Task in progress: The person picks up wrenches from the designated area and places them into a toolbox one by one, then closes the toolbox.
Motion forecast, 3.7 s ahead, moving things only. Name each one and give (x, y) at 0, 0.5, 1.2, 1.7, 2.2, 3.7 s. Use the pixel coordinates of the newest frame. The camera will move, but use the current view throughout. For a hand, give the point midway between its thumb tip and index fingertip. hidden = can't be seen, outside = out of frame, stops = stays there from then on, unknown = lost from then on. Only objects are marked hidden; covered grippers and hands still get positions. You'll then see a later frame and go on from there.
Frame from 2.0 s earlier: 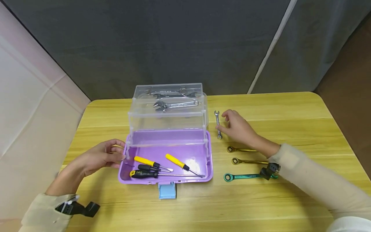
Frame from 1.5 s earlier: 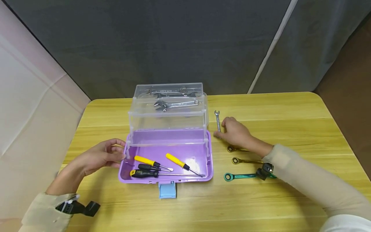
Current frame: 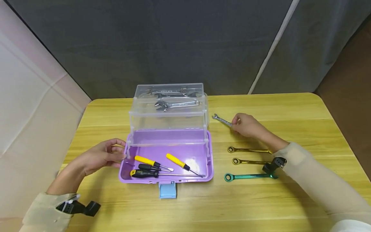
small silver open-end wrench: (225, 122) (230, 117) (230, 114) (235, 105) (229, 98) hidden
right hand: (223, 126) (223, 119) (226, 115) (231, 106) (226, 99) unknown

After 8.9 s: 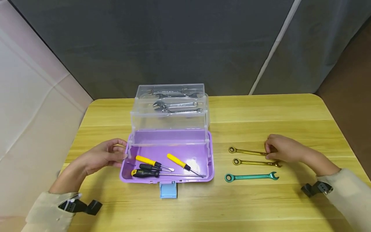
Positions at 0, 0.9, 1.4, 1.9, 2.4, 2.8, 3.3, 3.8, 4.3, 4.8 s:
gold ratchet wrench: (251, 152) (254, 148) (257, 147) (257, 146) (257, 142) (255, 136) (247, 131) (231, 130) (211, 124) (193, 124)
right hand: (257, 155) (257, 149) (254, 146) (254, 146) (254, 142) (252, 137) (244, 132) (229, 131) (209, 126) (190, 124)

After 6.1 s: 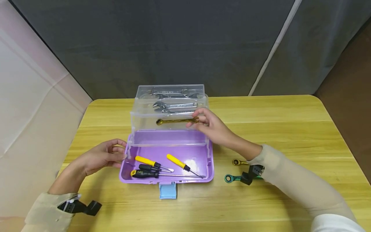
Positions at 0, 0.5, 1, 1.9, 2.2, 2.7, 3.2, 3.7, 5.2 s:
gold ratchet wrench: (242, 162) (242, 162) (242, 162) (242, 162) (242, 162) (242, 162) (242, 162) (242, 162) (261, 161)
right hand: (185, 120) (187, 125) (187, 124) (202, 135) (217, 144) (238, 150) (251, 156) (260, 164) (258, 158)

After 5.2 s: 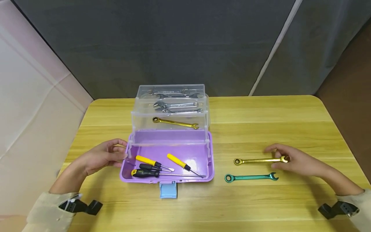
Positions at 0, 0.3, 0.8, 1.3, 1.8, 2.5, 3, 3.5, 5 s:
gold ratchet wrench: (261, 160) (261, 160) (259, 161) (258, 152) (252, 144) (234, 133) (219, 130) (201, 126) (175, 129)
right hand: (258, 158) (256, 156) (255, 159) (256, 152) (251, 144) (232, 134) (217, 131) (198, 128) (176, 127)

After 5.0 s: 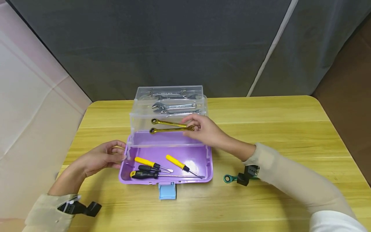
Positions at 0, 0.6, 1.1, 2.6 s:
right hand: (174, 128) (181, 130) (183, 131) (221, 154)

